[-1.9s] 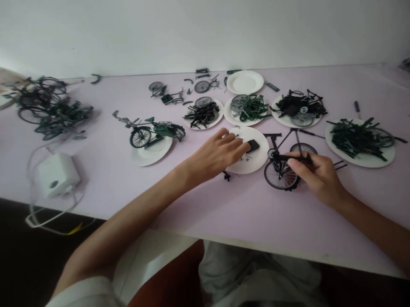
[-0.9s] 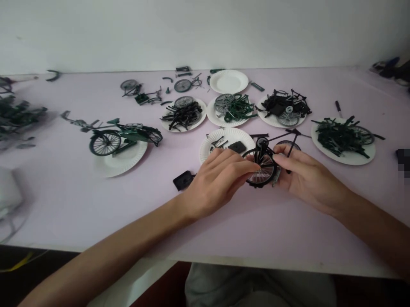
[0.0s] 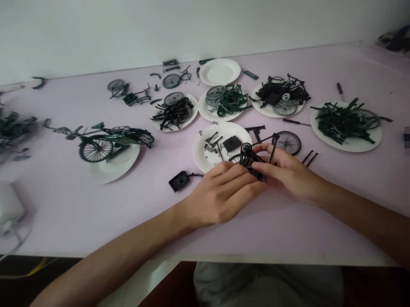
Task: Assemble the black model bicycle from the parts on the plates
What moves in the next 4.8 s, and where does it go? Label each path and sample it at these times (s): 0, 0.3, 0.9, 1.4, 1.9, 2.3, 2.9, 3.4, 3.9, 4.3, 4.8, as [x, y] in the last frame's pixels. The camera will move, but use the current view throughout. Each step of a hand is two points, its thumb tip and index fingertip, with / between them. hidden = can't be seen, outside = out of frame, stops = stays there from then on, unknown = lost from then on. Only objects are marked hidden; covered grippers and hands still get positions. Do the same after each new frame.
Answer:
black model bicycle frame with rear wheel: [255, 159] [253, 161] [253, 171] [252, 164] [259, 152] [259, 153] [258, 154] [252, 158] [249, 161] stops
left hand: [251, 188]/[263, 186] [252, 196]/[259, 194] [248, 186]/[253, 186] [233, 172]/[232, 170] [213, 180]/[212, 188] [215, 180]/[216, 188] [217, 184]/[215, 194] [230, 186]/[244, 182] [240, 189]/[252, 179] [240, 195]/[251, 191] [243, 196]/[253, 193]
right hand: [251, 163]/[252, 152] [251, 165]/[251, 156] [250, 165]/[248, 159] [251, 180]/[250, 156] [256, 162]/[258, 146] [257, 161]/[257, 146] [256, 161]/[255, 148] [255, 164]/[250, 156] [249, 170]/[246, 159] [247, 171]/[245, 157] [245, 173]/[245, 158]

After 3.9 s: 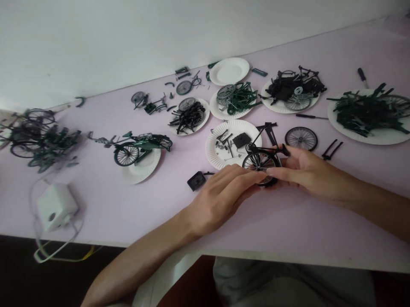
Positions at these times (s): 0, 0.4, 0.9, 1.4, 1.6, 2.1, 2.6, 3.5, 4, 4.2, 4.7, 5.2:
black model bicycle frame with rear wheel: [263, 159] [262, 160] [261, 161] [260, 161] [260, 160] [261, 161] [263, 160] [264, 167] [264, 166] [264, 165] [263, 167] [263, 170]
left hand: [255, 187]/[267, 177] [255, 193]/[267, 189] [259, 194]/[269, 191] [259, 192]/[270, 188] [263, 193]/[272, 189] [262, 194]/[272, 191] [262, 197]/[275, 184] [255, 192]/[264, 185] [258, 197]/[270, 186] [257, 191]/[269, 183] [254, 186]/[265, 177] [265, 202]/[264, 183]
right hand: [264, 168]/[260, 157] [262, 170]/[259, 155] [260, 171]/[258, 156] [260, 173]/[258, 154] [259, 174]/[258, 154] [261, 170]/[259, 155] [264, 164]/[261, 154] [262, 180]/[257, 163] [263, 177]/[257, 165] [264, 176]/[257, 165] [259, 181]/[255, 167] [259, 182]/[255, 166]

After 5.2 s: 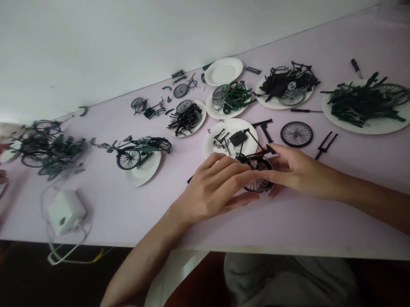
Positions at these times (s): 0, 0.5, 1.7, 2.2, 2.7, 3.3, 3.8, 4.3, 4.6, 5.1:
black model bicycle frame with rear wheel: [257, 165] [259, 165] [257, 167] [254, 166] [266, 140] [263, 143] [261, 145] [258, 149] [256, 150] [255, 155]
left hand: [260, 196]/[258, 177] [250, 184]/[253, 186] [250, 182]/[257, 181] [209, 142]/[216, 139] [212, 144]/[213, 142] [213, 152]/[221, 152] [214, 152]/[223, 154] [238, 167]/[236, 154] [242, 168]/[246, 165] [230, 161]/[249, 147]
right hand: [254, 177]/[250, 162] [254, 178]/[250, 161] [254, 179]/[249, 159] [254, 181]/[253, 162] [260, 154]/[271, 136] [259, 155]/[268, 140] [257, 157]/[265, 140] [256, 163]/[258, 143] [254, 165]/[255, 143] [254, 169]/[254, 150]

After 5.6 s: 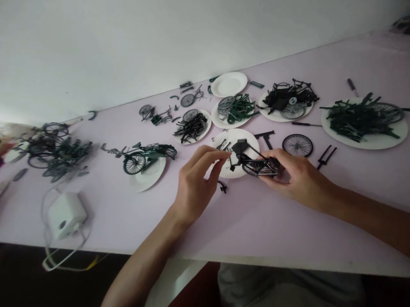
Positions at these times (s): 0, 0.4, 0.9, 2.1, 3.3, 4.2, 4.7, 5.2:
black model bicycle frame with rear wheel: [256, 164] [251, 175] [252, 174] [259, 173] [258, 177] stops
left hand: [224, 159]/[232, 158] [229, 164]/[241, 161] [227, 165]/[240, 165] [225, 164]/[240, 160] [261, 191]/[263, 187] [256, 188]/[265, 189] [259, 190]/[263, 185] [256, 188]/[262, 185]
right hand: [262, 175]/[258, 161] [270, 173]/[254, 173] [266, 181]/[251, 172] [263, 183]/[253, 153] [257, 188]/[252, 154] stops

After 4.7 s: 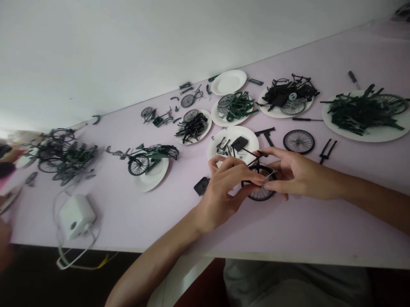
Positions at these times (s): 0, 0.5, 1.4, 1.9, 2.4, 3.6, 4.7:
left hand: [260, 186]/[264, 181] [258, 184]/[263, 181] [262, 186]/[261, 182] [259, 181]/[259, 180] [255, 180]/[259, 181] [262, 184]/[262, 181] [254, 185]/[273, 185]
right hand: [261, 185]/[253, 152] [260, 186]/[254, 153] [260, 188]/[252, 153] [260, 188]/[251, 154] [260, 186]/[252, 154] [263, 184]/[250, 157] [264, 185]/[251, 166]

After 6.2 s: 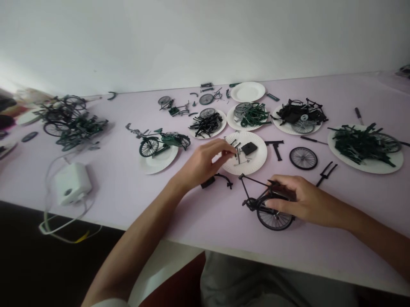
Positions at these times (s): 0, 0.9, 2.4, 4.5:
black model bicycle frame with rear wheel: [270, 206] [272, 219] [283, 219] [284, 216]
black bicycle front fork: [326, 173] [326, 173] [326, 173] [319, 184]
left hand: [235, 156]/[237, 156] [229, 153]/[236, 150] [224, 147]/[228, 147] [226, 153]/[230, 146]
right hand: [266, 206]/[269, 201] [265, 196]/[289, 205] [267, 195]/[290, 203] [315, 185]/[321, 190]

